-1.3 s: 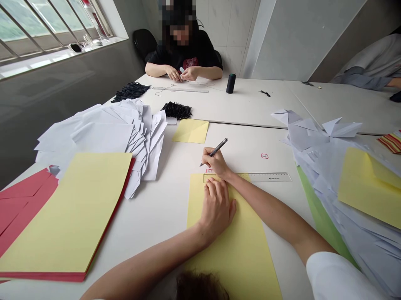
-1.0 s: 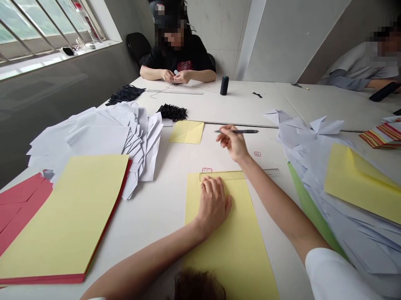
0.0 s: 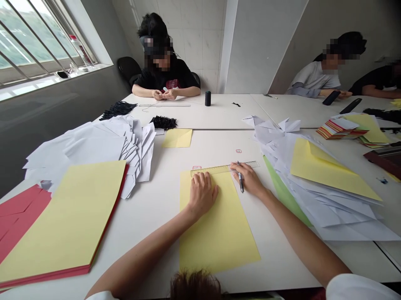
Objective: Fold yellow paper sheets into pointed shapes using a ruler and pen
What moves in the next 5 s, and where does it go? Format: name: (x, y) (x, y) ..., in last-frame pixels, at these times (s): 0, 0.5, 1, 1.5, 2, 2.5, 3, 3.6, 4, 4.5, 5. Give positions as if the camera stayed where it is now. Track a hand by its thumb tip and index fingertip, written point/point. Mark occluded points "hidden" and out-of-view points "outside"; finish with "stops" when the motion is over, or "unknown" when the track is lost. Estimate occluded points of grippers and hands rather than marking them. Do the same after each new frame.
gray and black pen: (240, 178) (241, 177) (240, 198) (246, 197) (243, 199) (242, 198) stops
clear plastic ruler: (224, 168) (226, 169) (227, 185) (231, 182) (230, 179) (229, 176) stops
yellow paper sheet: (215, 217) (210, 218) (233, 207) (236, 206) stops
left hand: (217, 186)/(207, 174) (205, 204)/(207, 187) (228, 215)/(219, 198) (230, 211)/(222, 196) (226, 206)/(217, 187) (222, 202)/(215, 184) (221, 200)/(212, 181) unknown
right hand: (235, 174)/(229, 169) (236, 174)/(231, 170) (237, 191)/(229, 187) (240, 190)/(234, 186) (237, 192)/(231, 187) (236, 190)/(232, 184) stops

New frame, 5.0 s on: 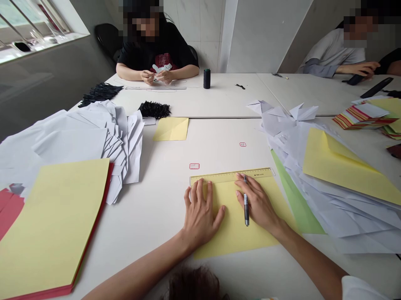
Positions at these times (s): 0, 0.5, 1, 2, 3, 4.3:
gray and black pen: (246, 202) (246, 202) (246, 202) (246, 202) (244, 152) (244, 153)
right hand: (239, 193)/(233, 184) (239, 193)/(233, 185) (239, 193)/(233, 185) (239, 193)/(233, 185) (230, 153)/(229, 151) (235, 163)/(241, 165)

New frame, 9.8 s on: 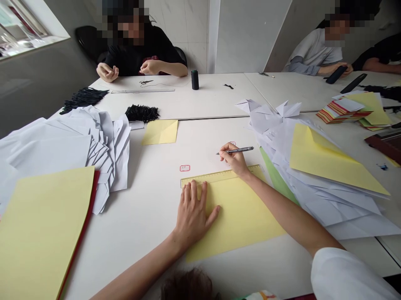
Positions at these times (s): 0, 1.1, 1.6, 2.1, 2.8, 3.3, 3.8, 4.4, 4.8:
gray and black pen: (236, 151) (221, 195) (232, 167) (237, 164) (231, 167) stops
clear plastic ruler: (221, 176) (215, 209) (218, 214) (214, 214) (200, 199) (198, 196) (201, 194) stops
yellow paper sheet: (229, 209) (187, 209) (194, 212) (194, 213) (192, 212) (187, 208) stops
left hand: (218, 207)/(206, 183) (195, 192)/(185, 173) (202, 189)/(191, 177) (198, 188)/(193, 174) (196, 184)/(192, 172) (193, 186)/(191, 166) (200, 188)/(193, 168) (203, 190)/(194, 168) (203, 190)/(195, 168)
right hand: (221, 153)/(222, 154) (209, 187)/(202, 185) (226, 162)/(224, 161) (224, 160)/(227, 157) (220, 167)/(225, 163) stops

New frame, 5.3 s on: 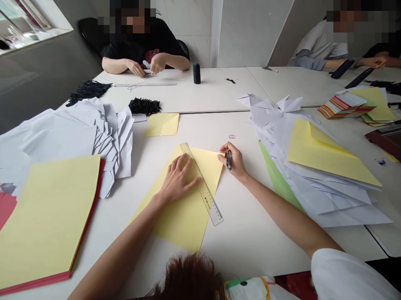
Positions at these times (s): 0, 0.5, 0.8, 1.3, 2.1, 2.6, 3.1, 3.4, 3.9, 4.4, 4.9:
gray and black pen: (229, 157) (229, 157) (229, 156) (229, 157) (229, 156) (229, 157) (229, 157) (229, 157) (232, 156) (221, 169) (208, 175)
right hand: (219, 157)/(222, 153) (219, 157)/(222, 153) (219, 157)/(222, 153) (219, 157)/(222, 153) (219, 157)/(222, 153) (219, 157)/(222, 153) (219, 157)/(222, 153) (219, 157)/(222, 153) (218, 155)/(222, 151) (207, 164)/(214, 167) (197, 168)/(204, 173)

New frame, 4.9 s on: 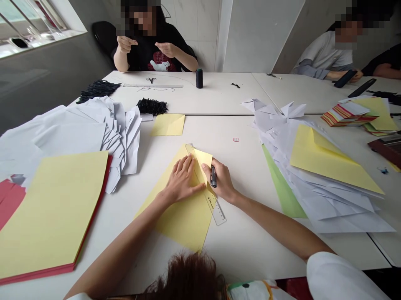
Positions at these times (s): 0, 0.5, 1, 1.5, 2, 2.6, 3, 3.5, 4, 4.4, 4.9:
gray and black pen: (213, 174) (221, 171) (210, 179) (203, 163) (204, 157) (232, 184) (223, 197) (230, 214) (222, 191) (226, 188) (239, 186)
clear plastic ruler: (204, 182) (204, 182) (204, 182) (204, 182) (204, 182) (204, 182) (204, 182) (204, 182) (205, 182) (186, 183) (165, 189)
yellow paper sheet: (185, 194) (186, 195) (186, 195) (186, 196) (185, 195) (185, 195) (185, 195) (186, 195) (186, 195) (187, 196) (196, 193)
left hand: (207, 184)/(196, 159) (207, 184)/(196, 159) (204, 183)/(204, 169) (205, 184)/(203, 161) (206, 185)/(196, 159) unknown
right hand: (203, 167)/(209, 173) (211, 158)/(209, 166) (203, 169)/(201, 173) (197, 153)/(195, 158) (198, 148)/(195, 152) (220, 171)/(214, 173) (215, 184)/(208, 185) (220, 200)/(211, 199) (208, 187)/(213, 183) (215, 182)/(220, 186) (225, 180)/(227, 180)

